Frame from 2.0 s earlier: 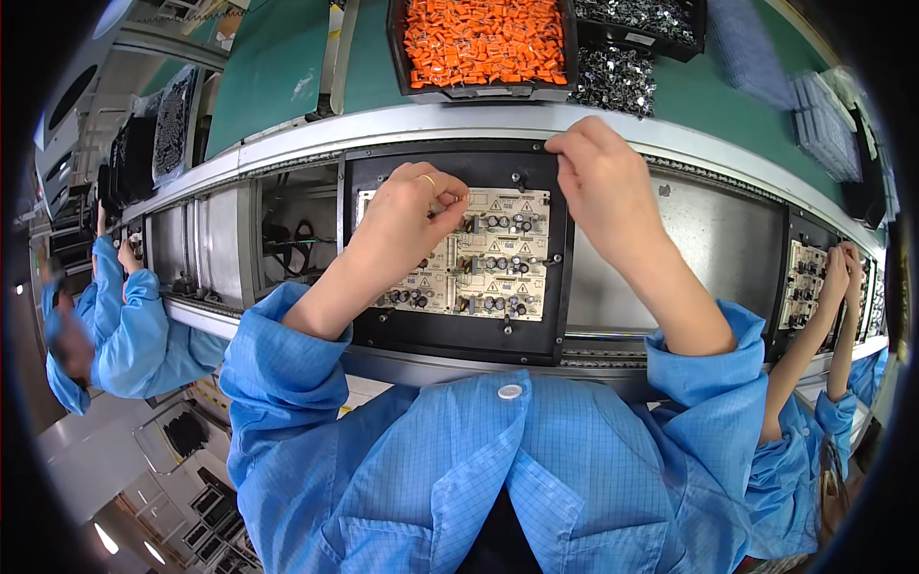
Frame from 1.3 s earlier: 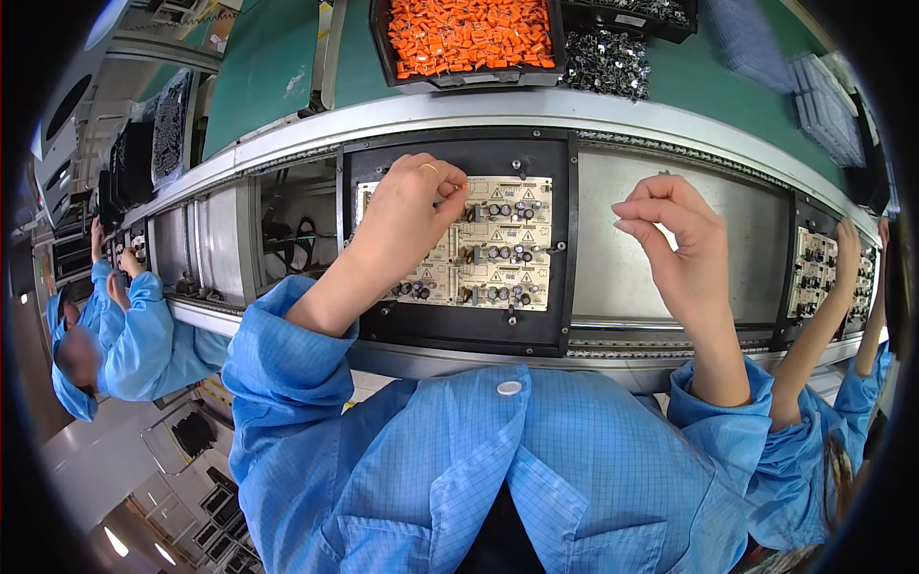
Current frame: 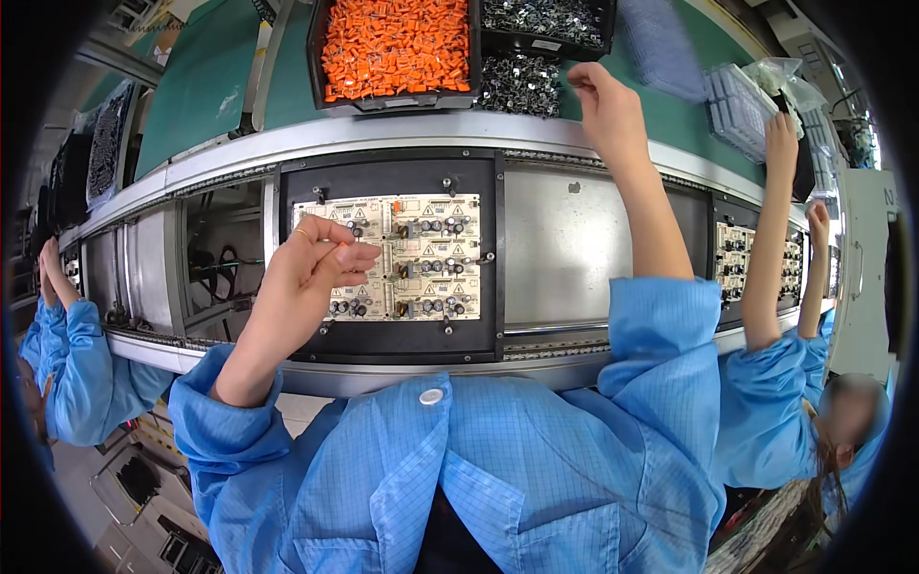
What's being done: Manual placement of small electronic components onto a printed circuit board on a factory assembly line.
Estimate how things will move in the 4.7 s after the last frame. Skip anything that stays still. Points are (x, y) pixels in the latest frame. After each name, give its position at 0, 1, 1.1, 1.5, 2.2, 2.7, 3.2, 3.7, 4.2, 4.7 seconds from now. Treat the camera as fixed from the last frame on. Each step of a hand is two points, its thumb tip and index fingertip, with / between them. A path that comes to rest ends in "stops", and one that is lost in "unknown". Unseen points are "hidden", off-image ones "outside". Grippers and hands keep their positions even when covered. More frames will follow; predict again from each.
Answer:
small orange component: (339, 244) (397, 249) stops
small orange component: hidden hidden hidden hidden hidden hidden hidden hidden (383, 280) (401, 289)
small black and silver capacitor: hidden hidden hidden (616, 173) (521, 281) (481, 282) (481, 280) hidden hidden hidden
left hand: (347, 250)/(355, 240) (390, 262)/(393, 247) (392, 260)/(393, 247) (395, 262)/(398, 248) (385, 15)/(387, 10) outside outside (325, 59)/(320, 48) (375, 291)/(379, 274) (397, 299)/(401, 284)
right hand: (579, 87)/(574, 72) (590, 86)/(583, 72) (602, 95)/(593, 80) (625, 177)/(619, 155) (525, 282)/(517, 276) (490, 287)/(488, 272) (493, 285)/(489, 272) (531, 221)/(519, 207) (526, 90)/(517, 68) (562, 93)/(553, 78)

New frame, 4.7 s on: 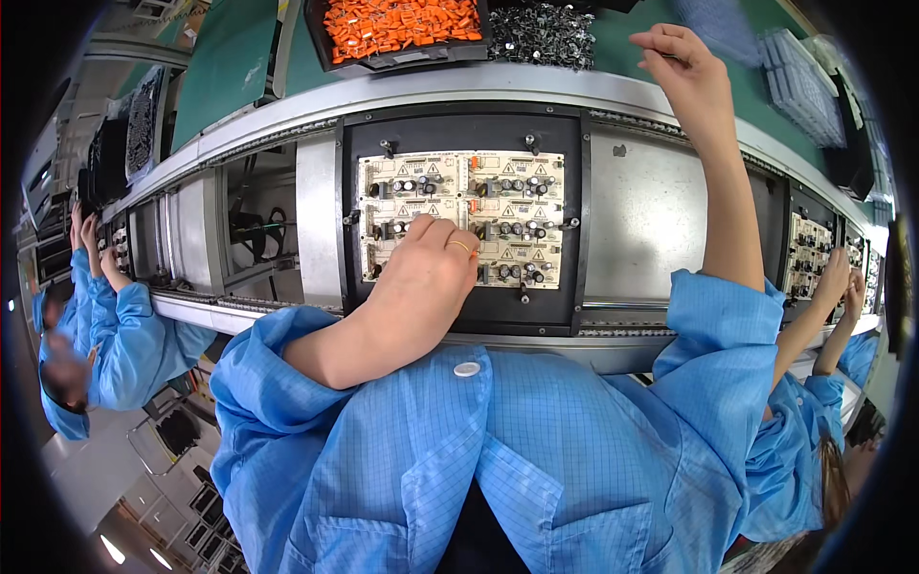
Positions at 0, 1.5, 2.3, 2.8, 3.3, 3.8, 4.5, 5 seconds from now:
left hand: (468, 265)/(474, 248) outside (358, 52)/(358, 47) (368, 176)/(370, 159) (379, 174)/(380, 166) (386, 153)/(384, 141) outside (348, 95)/(359, 83)
right hand: (647, 55)/(636, 39) (473, 160)/(440, 131) (474, 159)/(453, 138) (587, 41)/(581, 23) (596, 40)/(590, 24) (548, 156)/(532, 140) (481, 208)/(455, 184) (585, 24)/(576, 10)

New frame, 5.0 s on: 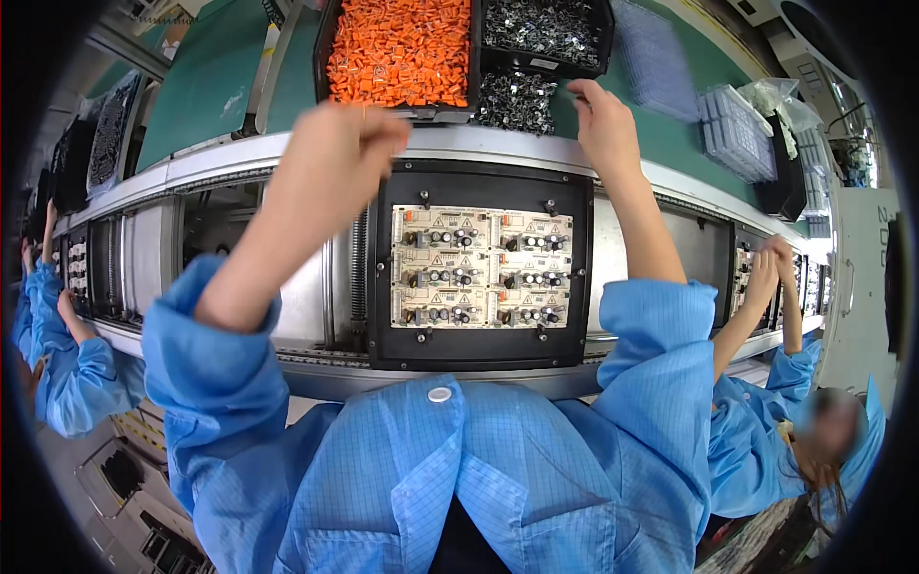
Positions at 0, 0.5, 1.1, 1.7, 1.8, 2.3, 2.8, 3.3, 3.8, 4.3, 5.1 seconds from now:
small black and silver capacitor: hidden hidden hidden hidden hidden (582, 206) (529, 288) (508, 296) (485, 287) (469, 275) hidden
left hand: (397, 143)/(402, 132) (387, 262)/(391, 244) (393, 262)/(394, 245) (402, 268)/(403, 256) (401, 268)/(402, 256) (405, 262)/(405, 254) (386, 71)/(376, 55) (370, 4)/(362, 9) (390, 170)/(396, 159) (389, 303)/(392, 285) (404, 306)/(407, 292)
right hand: (577, 99)/(572, 86) (564, 97)/(555, 80) (567, 98)/(562, 82) (585, 120)/(578, 109) (587, 134)/(579, 122) (590, 214)/(581, 197) (536, 290)/(526, 282) (521, 304)/(506, 292) (512, 299)/(488, 287) (491, 298)/(473, 270) (496, 297)/(479, 261)

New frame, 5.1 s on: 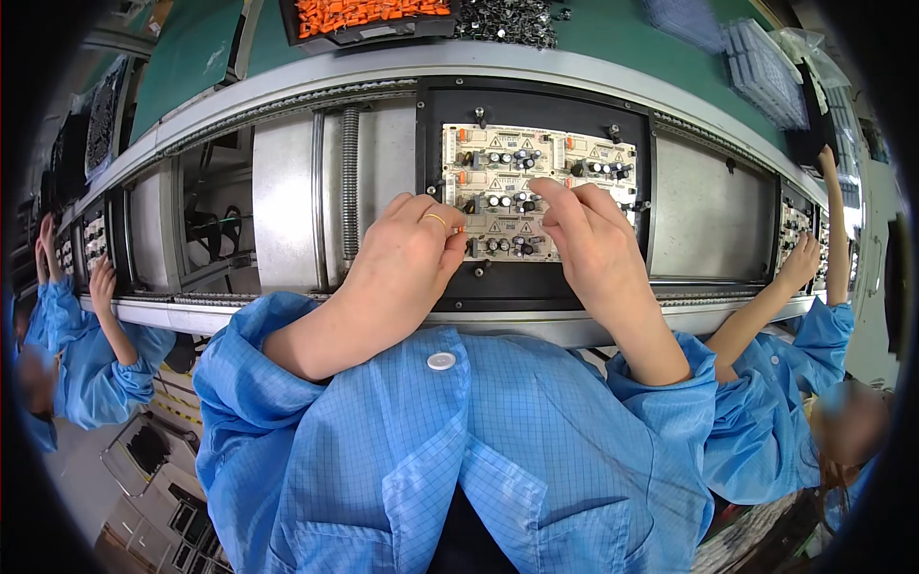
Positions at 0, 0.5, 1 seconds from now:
left hand: (453, 238)/(456, 222) (457, 232)/(458, 221) (195, 154)/(173, 149)
right hand: (556, 227)/(540, 186) (581, 228)/(601, 173) (445, 307)/(413, 270)

